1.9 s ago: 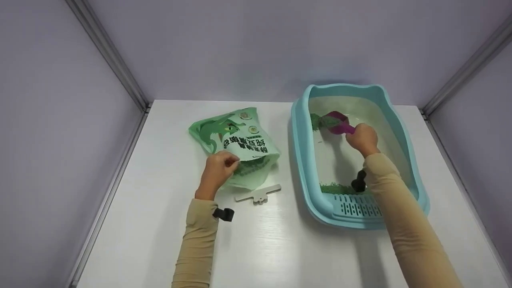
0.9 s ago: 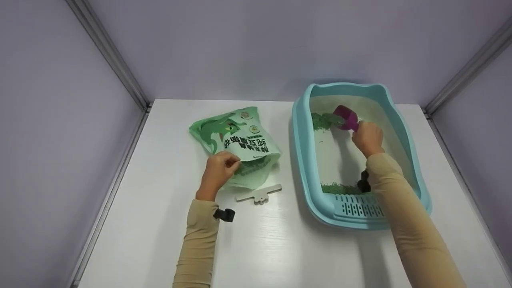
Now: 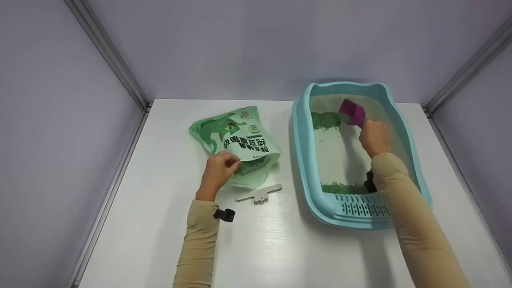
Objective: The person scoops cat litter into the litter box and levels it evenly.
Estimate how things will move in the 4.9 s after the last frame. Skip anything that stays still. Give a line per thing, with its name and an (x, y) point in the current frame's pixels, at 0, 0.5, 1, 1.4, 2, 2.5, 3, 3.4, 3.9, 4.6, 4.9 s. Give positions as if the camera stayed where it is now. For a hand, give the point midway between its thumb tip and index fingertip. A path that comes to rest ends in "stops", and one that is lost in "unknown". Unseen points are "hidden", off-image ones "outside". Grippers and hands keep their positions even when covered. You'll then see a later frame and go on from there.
purple plastic scoop: (354, 114) (340, 114) (341, 115) (342, 117) (338, 123) (337, 129) (337, 136) (339, 141) (342, 143) (342, 147) (339, 148)
right hand: (367, 128) (353, 127) (354, 128) (355, 131) (355, 138) (355, 143) (355, 152) (358, 157) (360, 164) (360, 172) (356, 174)

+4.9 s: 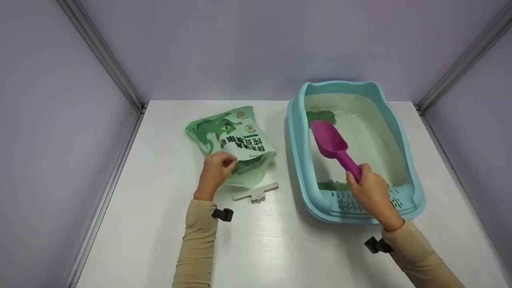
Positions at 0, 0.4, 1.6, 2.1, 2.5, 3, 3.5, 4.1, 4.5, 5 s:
purple plastic scoop: (334, 146) (328, 146) (305, 153) (295, 162) (287, 167) (283, 175) (278, 179) (271, 184) (270, 182) (274, 176)
right hand: (351, 171) (348, 171) (329, 179) (320, 185) (314, 190) (310, 196) (307, 201) (298, 202) (295, 198) (295, 193)

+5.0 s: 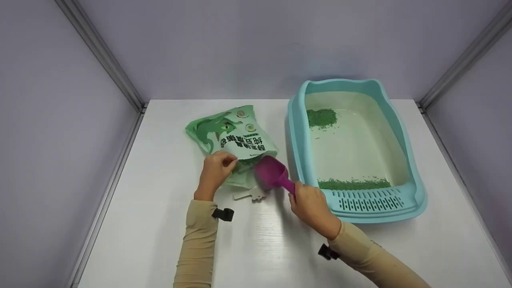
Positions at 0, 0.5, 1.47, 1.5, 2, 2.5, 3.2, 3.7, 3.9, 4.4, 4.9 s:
purple plastic scoop: (274, 175) (275, 175) (270, 171) (269, 170) (263, 168) (256, 166) stops
right hand: (295, 192) (293, 190) (283, 185) (283, 185) (274, 181) (267, 179) (261, 176) (261, 174) (263, 176) (264, 185) (265, 184)

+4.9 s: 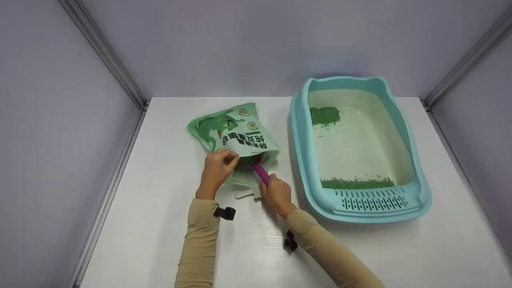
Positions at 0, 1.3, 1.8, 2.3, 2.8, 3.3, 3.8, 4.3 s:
purple plastic scoop: (255, 166) (259, 175) (259, 179) (261, 180) (262, 180) (262, 182) (263, 187) (267, 185)
right hand: (267, 183) (275, 198) (280, 203) (282, 205) (284, 206) (285, 209) (288, 213) (294, 214)

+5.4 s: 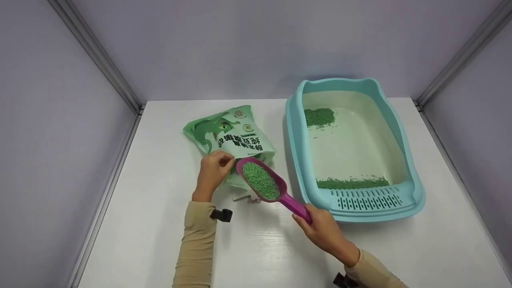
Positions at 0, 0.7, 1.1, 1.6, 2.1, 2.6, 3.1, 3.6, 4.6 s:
purple plastic scoop: (268, 186) (271, 184) (273, 182) (277, 178) (283, 173) (290, 167) (294, 163) (299, 161) (313, 152)
right hand: (297, 215) (301, 211) (304, 209) (308, 205) (312, 201) (318, 196) (322, 193) (326, 190) (337, 180)

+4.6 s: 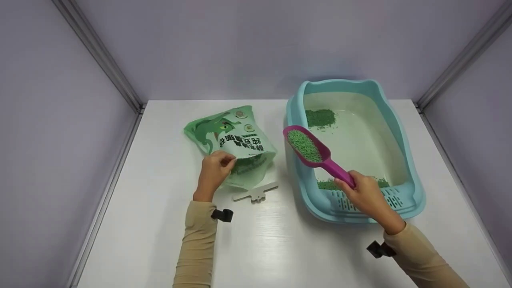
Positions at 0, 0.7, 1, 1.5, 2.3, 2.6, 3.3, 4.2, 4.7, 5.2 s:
purple plastic scoop: (314, 153) (319, 148) (322, 146) (328, 142) (333, 136) (336, 133) (343, 131) (349, 124) (353, 121) (355, 120)
right hand: (338, 181) (342, 175) (345, 173) (350, 169) (353, 162) (355, 158) (361, 153) (364, 145) (367, 140) (368, 138)

